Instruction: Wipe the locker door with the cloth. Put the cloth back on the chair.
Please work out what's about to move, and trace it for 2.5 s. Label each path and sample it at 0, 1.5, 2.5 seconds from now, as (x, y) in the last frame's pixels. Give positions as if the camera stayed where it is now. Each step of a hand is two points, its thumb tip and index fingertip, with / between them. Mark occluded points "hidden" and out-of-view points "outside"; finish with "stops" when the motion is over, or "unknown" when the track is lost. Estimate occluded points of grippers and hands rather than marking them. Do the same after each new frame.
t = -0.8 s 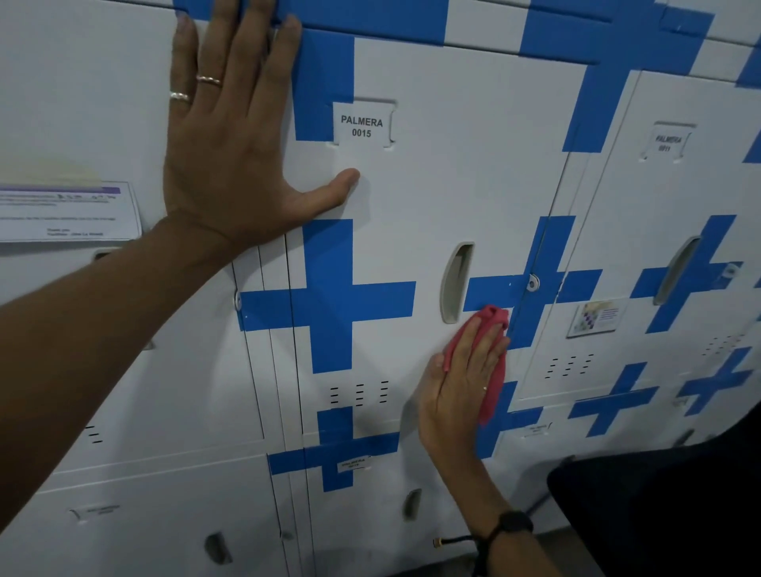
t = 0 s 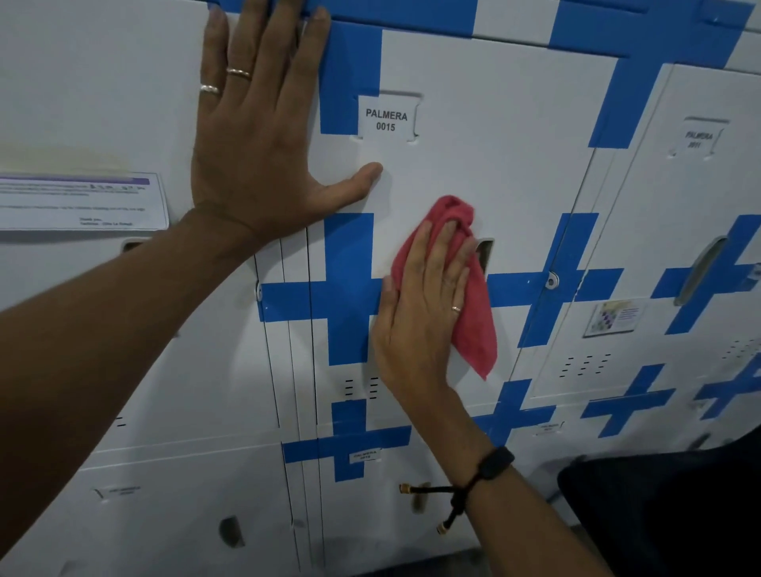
red cloth: (458, 283) (606, 486) (666, 509)
left hand: (372, 140)/(293, 3) (593, 433)/(579, 427) (669, 465)/(670, 453)
right hand: (392, 274)/(436, 227) (608, 434)/(601, 419) (698, 525)/(713, 533)

